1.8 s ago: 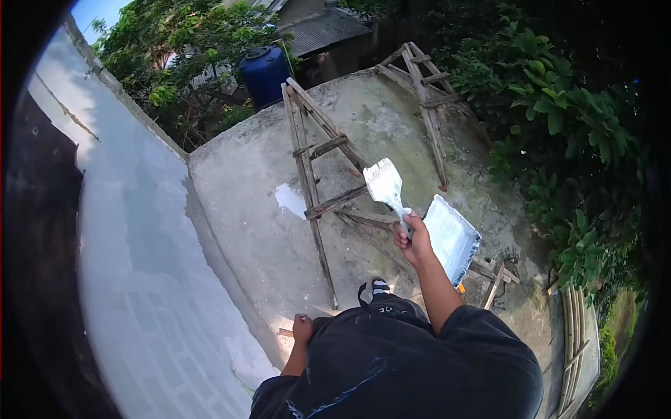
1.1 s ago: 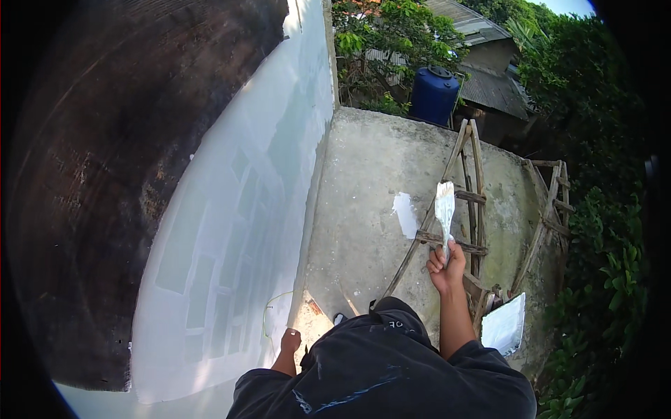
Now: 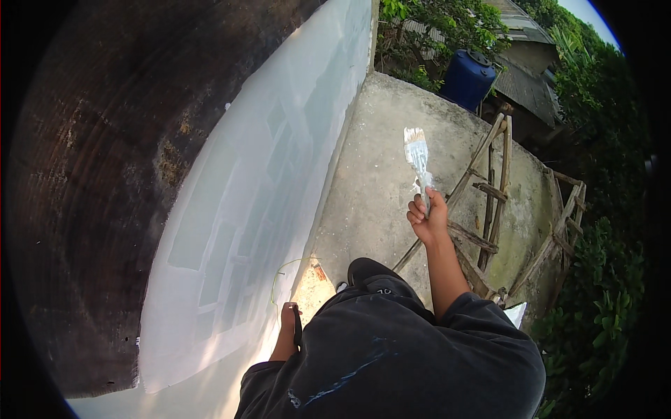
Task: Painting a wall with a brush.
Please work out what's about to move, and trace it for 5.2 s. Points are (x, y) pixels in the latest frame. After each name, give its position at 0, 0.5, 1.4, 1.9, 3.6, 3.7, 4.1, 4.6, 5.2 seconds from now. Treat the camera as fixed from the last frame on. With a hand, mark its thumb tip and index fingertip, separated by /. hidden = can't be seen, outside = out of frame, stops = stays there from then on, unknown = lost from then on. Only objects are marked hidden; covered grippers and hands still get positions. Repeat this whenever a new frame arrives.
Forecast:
wide paintbrush coated in white paint: (419, 160) (386, 132) (274, 194) (266, 244) (237, 298) (240, 294) (238, 299) (239, 297) (232, 305)
left hand: (296, 305)/(296, 304) (298, 310)/(297, 315) (331, 316)/(332, 325) (317, 332)/(317, 337) (310, 358)/(311, 360) (307, 357)/(308, 359) (305, 354)/(305, 356) (309, 354)/(310, 357) (307, 359)/(309, 362)
right hand: (428, 188)/(424, 191) (396, 155)/(389, 154) (302, 206)/(290, 205) (293, 255)/(289, 258) (263, 315)/(263, 316) (265, 310)/(265, 311) (263, 314)/(266, 315) (263, 315)/(264, 316) (259, 321)/(264, 322)

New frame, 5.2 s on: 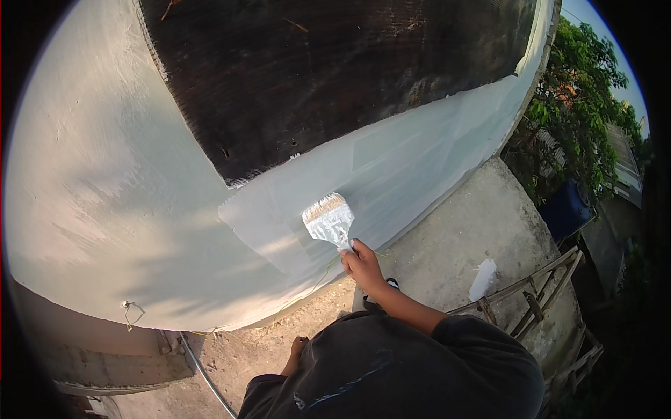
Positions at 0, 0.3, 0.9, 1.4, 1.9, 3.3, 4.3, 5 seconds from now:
wide paintbrush coated in white paint: (333, 226) (336, 228) (331, 228) (319, 232) (323, 233) (345, 222) (323, 236) (319, 232)

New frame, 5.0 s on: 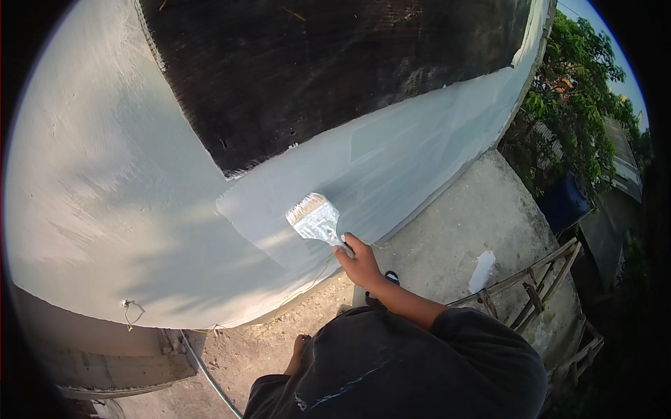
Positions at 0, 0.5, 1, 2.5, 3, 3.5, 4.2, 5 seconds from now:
wide paintbrush coated in white paint: (319, 224) (318, 233) (330, 234) (342, 222) (326, 230) (340, 221) (340, 215) (341, 210)
right hand: (339, 249)/(345, 249) (339, 254)/(346, 254) (345, 256)/(352, 255) (347, 249)/(350, 256) (348, 250)/(352, 260) (358, 246)/(361, 256) (359, 239)/(362, 248) (359, 237)/(363, 245)

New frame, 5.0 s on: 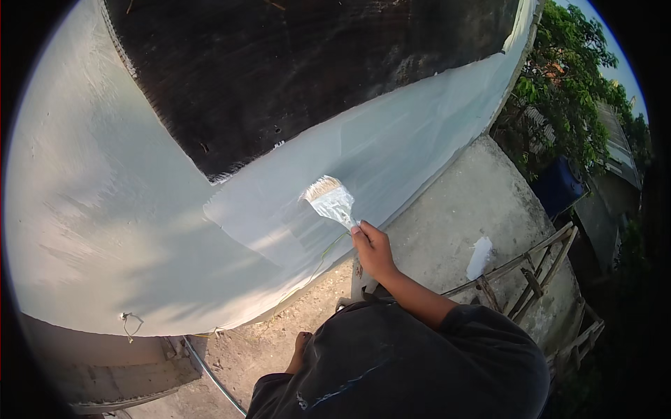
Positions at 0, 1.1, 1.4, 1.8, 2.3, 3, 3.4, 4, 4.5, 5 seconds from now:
wide paintbrush coated in white paint: (335, 205) (328, 223) (331, 217) (335, 216) (326, 226) (327, 218) (325, 232) (319, 232) (324, 231) (317, 230)
right hand: (356, 232)/(359, 240) (339, 246)/(344, 258) (348, 240)/(351, 253) (351, 241)/(354, 253) (344, 248)/(347, 257) (345, 243)/(346, 253) (344, 248)/(341, 253) (340, 248)/(337, 255) (345, 245)/(341, 253) (336, 246)/(331, 252)

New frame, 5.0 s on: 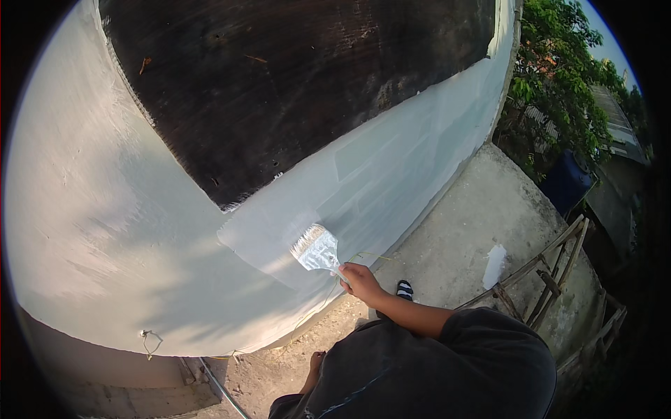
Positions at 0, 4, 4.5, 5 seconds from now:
right hand: (340, 267)/(336, 273) (338, 268)/(340, 279) (340, 273)/(341, 284) (344, 274)/(344, 285)

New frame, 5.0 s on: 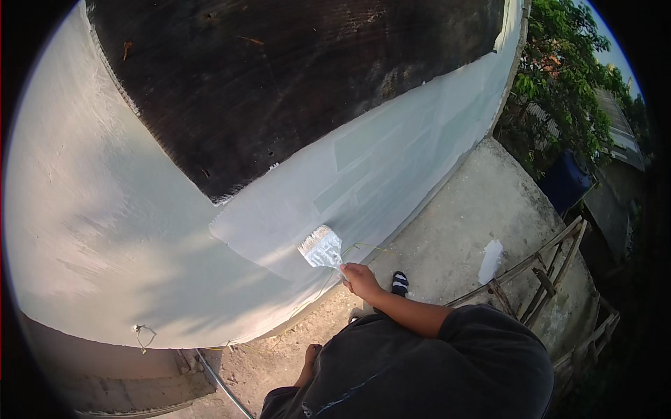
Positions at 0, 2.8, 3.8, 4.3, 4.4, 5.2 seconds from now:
wide paintbrush coated in white paint: (325, 251) (309, 255) (291, 255) (294, 260) (284, 256) (302, 254)
right hand: (342, 266)/(342, 277) (325, 269)/(329, 279) (313, 271)/(323, 273) (321, 268)/(333, 266) (317, 262)/(327, 260) (327, 260)/(337, 256)

